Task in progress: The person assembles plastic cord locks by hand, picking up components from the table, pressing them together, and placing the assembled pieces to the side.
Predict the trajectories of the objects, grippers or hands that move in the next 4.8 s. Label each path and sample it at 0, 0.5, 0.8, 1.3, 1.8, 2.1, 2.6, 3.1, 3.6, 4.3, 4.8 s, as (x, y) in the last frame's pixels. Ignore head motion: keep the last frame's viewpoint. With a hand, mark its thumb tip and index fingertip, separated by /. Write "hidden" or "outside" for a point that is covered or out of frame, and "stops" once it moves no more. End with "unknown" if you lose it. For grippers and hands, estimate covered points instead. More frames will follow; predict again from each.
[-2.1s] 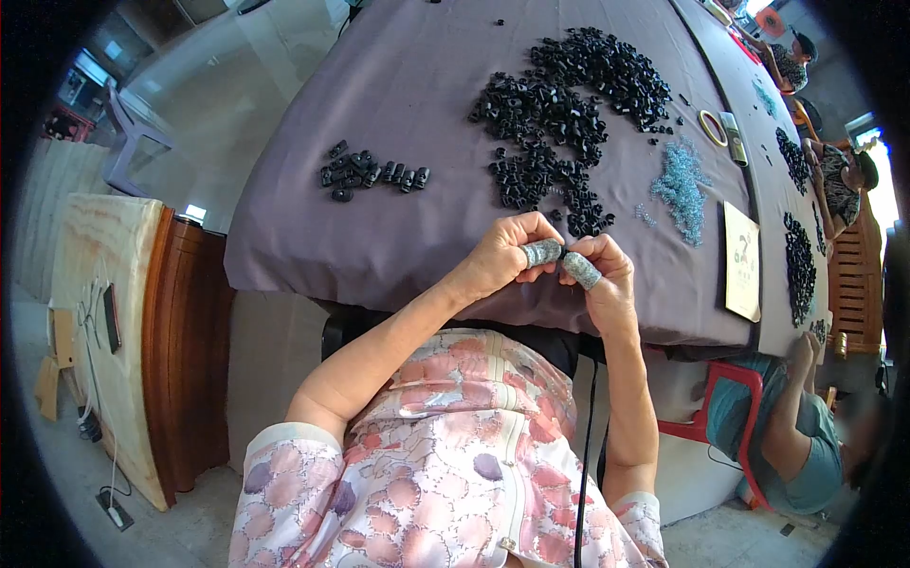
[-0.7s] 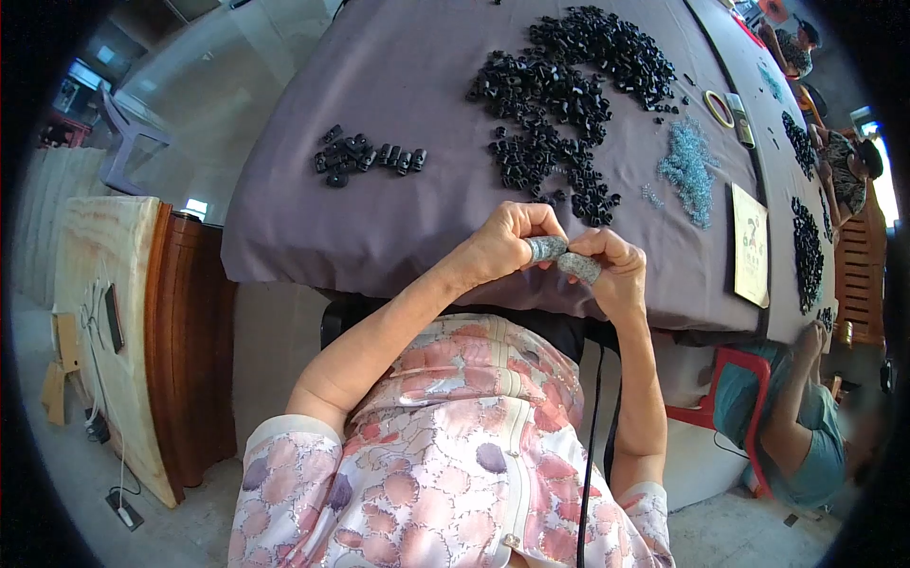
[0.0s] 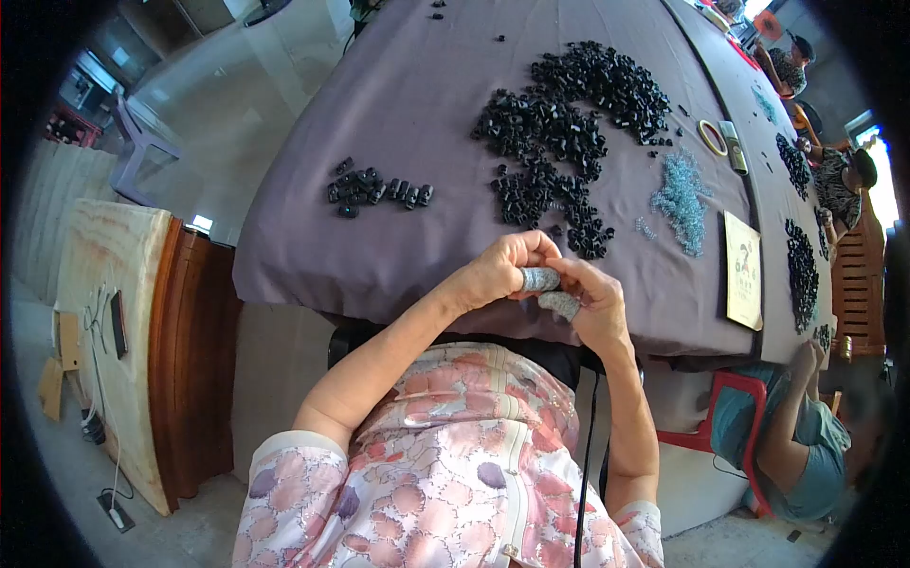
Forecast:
left hand: (550, 277)/(558, 264) (557, 265)/(563, 262) (562, 265)/(565, 255) (559, 270)/(566, 254) (488, 218)/(499, 210) (447, 206)/(457, 196) (462, 171)/(475, 160) (508, 117)/(512, 103) (517, 135)/(521, 124) (528, 142)/(524, 133) (526, 129)/(524, 124)
right hand: (542, 301)/(548, 264) (557, 290)/(565, 257) (552, 289)/(568, 256) (546, 293)/(563, 261) (604, 259)/(615, 237) (648, 250)/(645, 239) (643, 236)/(640, 218) (636, 242)/(635, 231) (635, 252)/(634, 237) stops

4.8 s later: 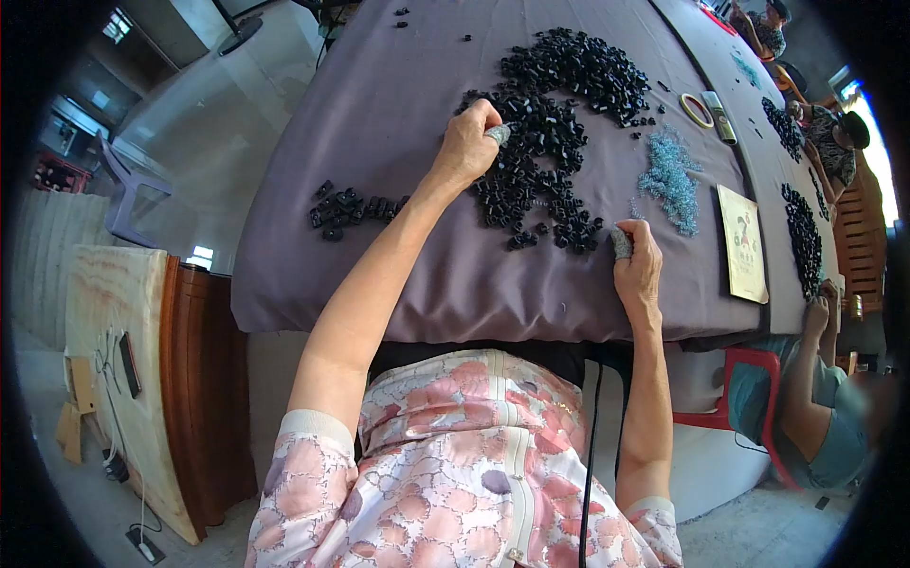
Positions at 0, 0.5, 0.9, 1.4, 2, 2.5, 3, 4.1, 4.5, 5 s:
black cord lock plunger: hidden hidden hidden hidden hidden hidden hidden hidden (559, 233) (553, 263)
left hand: (498, 128)/(495, 124) (499, 135)/(509, 125) (506, 148)/(519, 134) (526, 258)/(540, 233) (527, 247)/(534, 240) (532, 256)/(535, 251) (523, 250)/(525, 244) (527, 258)/(531, 247) (526, 260)/(532, 241) (536, 265)/(544, 252)
right hand: (627, 241)/(625, 226) (624, 243)/(622, 227) (626, 244)/(623, 228) (577, 281)/(561, 251) (566, 276)/(560, 255) (553, 273)/(555, 257) (561, 262)/(552, 241) (494, 161)/(484, 152) (569, 244)/(565, 230) (560, 268)/(557, 259)

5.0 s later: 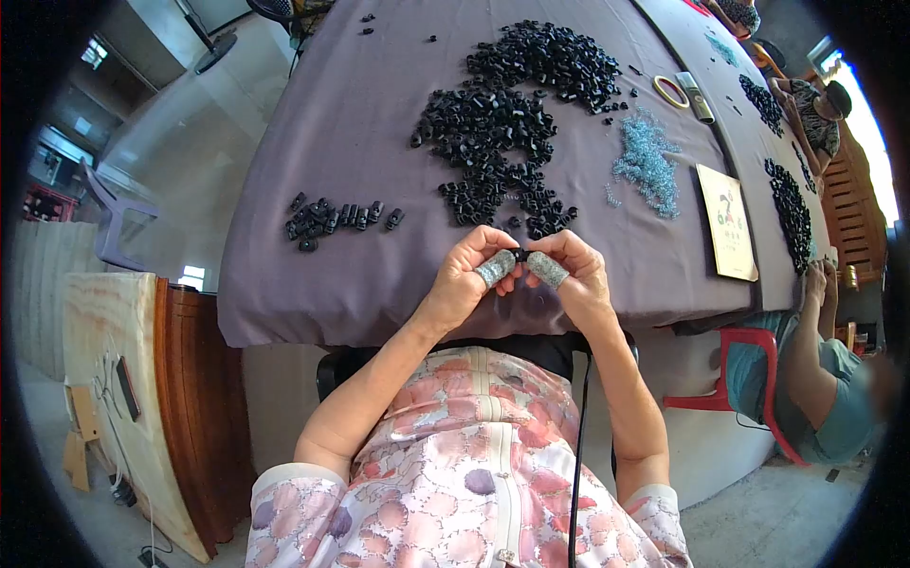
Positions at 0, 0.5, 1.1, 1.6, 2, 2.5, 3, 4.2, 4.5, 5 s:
black cord lock body: (516, 254) (524, 264) (525, 271) (523, 274) (520, 269) (522, 275) (522, 280) (492, 220) (401, 217) (404, 222)
left hand: (508, 259)/(515, 246) (514, 268)/(520, 259) (511, 273)/(518, 266) (510, 274)/(517, 271) (511, 269)/(515, 267) (507, 280)/(513, 276) (510, 282)/(514, 281) (516, 279)/(528, 279) (513, 300)/(531, 299) (523, 288)/(535, 283)
right hand: (533, 261)/(529, 251) (530, 269)/(531, 264) (527, 276)/(540, 274) (524, 281)/(536, 279) (520, 279)/(535, 277) (518, 287)/(531, 284) (519, 291)/(533, 285) (482, 250)/(484, 212) (411, 221)/(399, 203) (555, 188)/(550, 171)

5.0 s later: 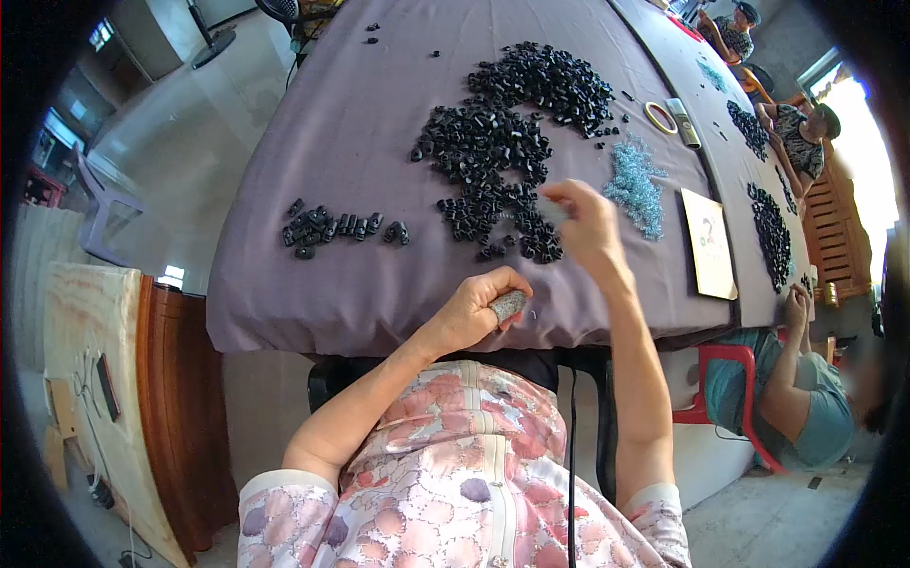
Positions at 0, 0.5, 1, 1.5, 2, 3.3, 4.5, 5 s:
black cord lock body: hidden hidden hidden hidden hidden (518, 228) (503, 262) (492, 260)
left hand: (518, 303)/(529, 299) (521, 305)/(531, 300) (517, 289)/(528, 285) (499, 160)/(499, 152) (512, 161)/(507, 149) (506, 227)/(516, 214) (495, 267)/(499, 259) (484, 261)/(489, 253)
right hand: (551, 210)/(548, 193) (533, 222)/(517, 209) (527, 208)/(515, 197) (583, 234)/(580, 218) (581, 243)/(576, 222) (554, 265)/(545, 238) (526, 275)/(522, 263) (498, 284)/(493, 262)

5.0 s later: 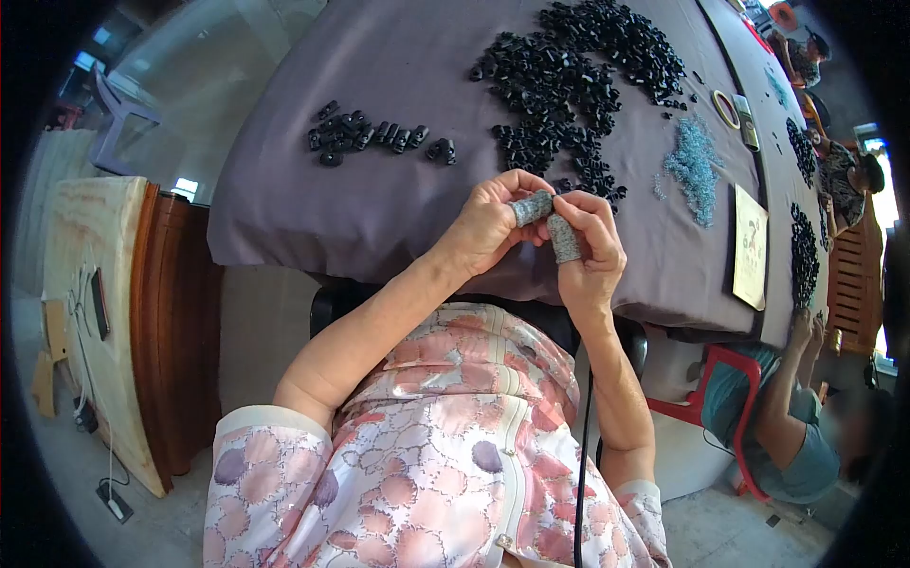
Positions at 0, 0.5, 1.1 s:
black cord lock body: (553, 200) (549, 182) (524, 175)
left hand: (542, 200)/(550, 192) (533, 181)/(540, 172) (512, 178)/(517, 169)
right hand: (554, 229)/(557, 202) (614, 212)/(619, 187) (563, 152)/(546, 125)

